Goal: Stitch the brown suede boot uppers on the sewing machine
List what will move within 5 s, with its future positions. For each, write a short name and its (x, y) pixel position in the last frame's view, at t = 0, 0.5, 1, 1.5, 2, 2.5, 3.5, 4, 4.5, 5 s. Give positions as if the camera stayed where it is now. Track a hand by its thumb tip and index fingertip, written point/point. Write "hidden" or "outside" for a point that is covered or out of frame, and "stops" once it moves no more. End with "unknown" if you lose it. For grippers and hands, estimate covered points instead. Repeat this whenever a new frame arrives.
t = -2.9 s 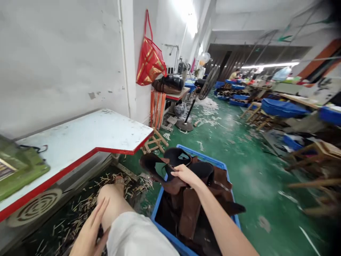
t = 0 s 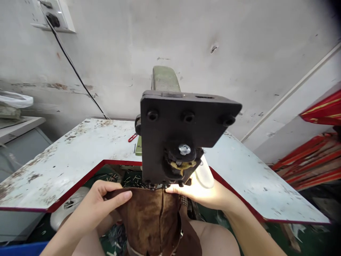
brown suede boot upper with metal buckle: (153, 222) (141, 229) (143, 228) (122, 226) (129, 232) (135, 232) (152, 220) (137, 228) (160, 226) (159, 247)
left hand: (133, 197)/(127, 209) (158, 200)/(144, 201) (159, 193)/(157, 199) (154, 196)/(153, 192) (149, 201)/(143, 207) (147, 201)/(140, 205) (130, 196)/(116, 218) (106, 218)/(95, 231) unknown
right hand: (166, 187)/(163, 182) (160, 187)/(155, 181) (164, 188)/(161, 192) (161, 197)/(156, 196) (158, 195)/(157, 206) (158, 193)/(155, 200) (176, 193)/(192, 202) (148, 198)/(171, 204) (152, 199)/(166, 191) (156, 203)/(176, 206)

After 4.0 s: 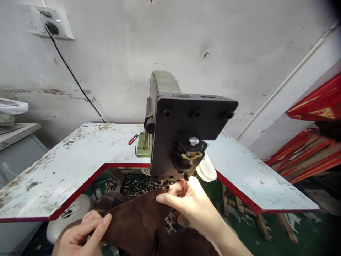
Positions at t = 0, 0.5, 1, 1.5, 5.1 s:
brown suede boot upper with metal buckle: (147, 226) (170, 220) (169, 244) (138, 230) hidden
right hand: (156, 195)/(177, 200) (160, 196)/(172, 188) (162, 201)/(181, 203) (161, 186)/(165, 185) unknown

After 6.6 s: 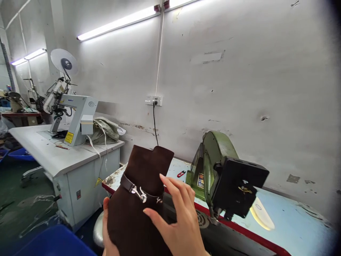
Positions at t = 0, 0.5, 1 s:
right hand: (152, 200)/(160, 178) (159, 205)/(157, 198) (148, 203)/(148, 191)

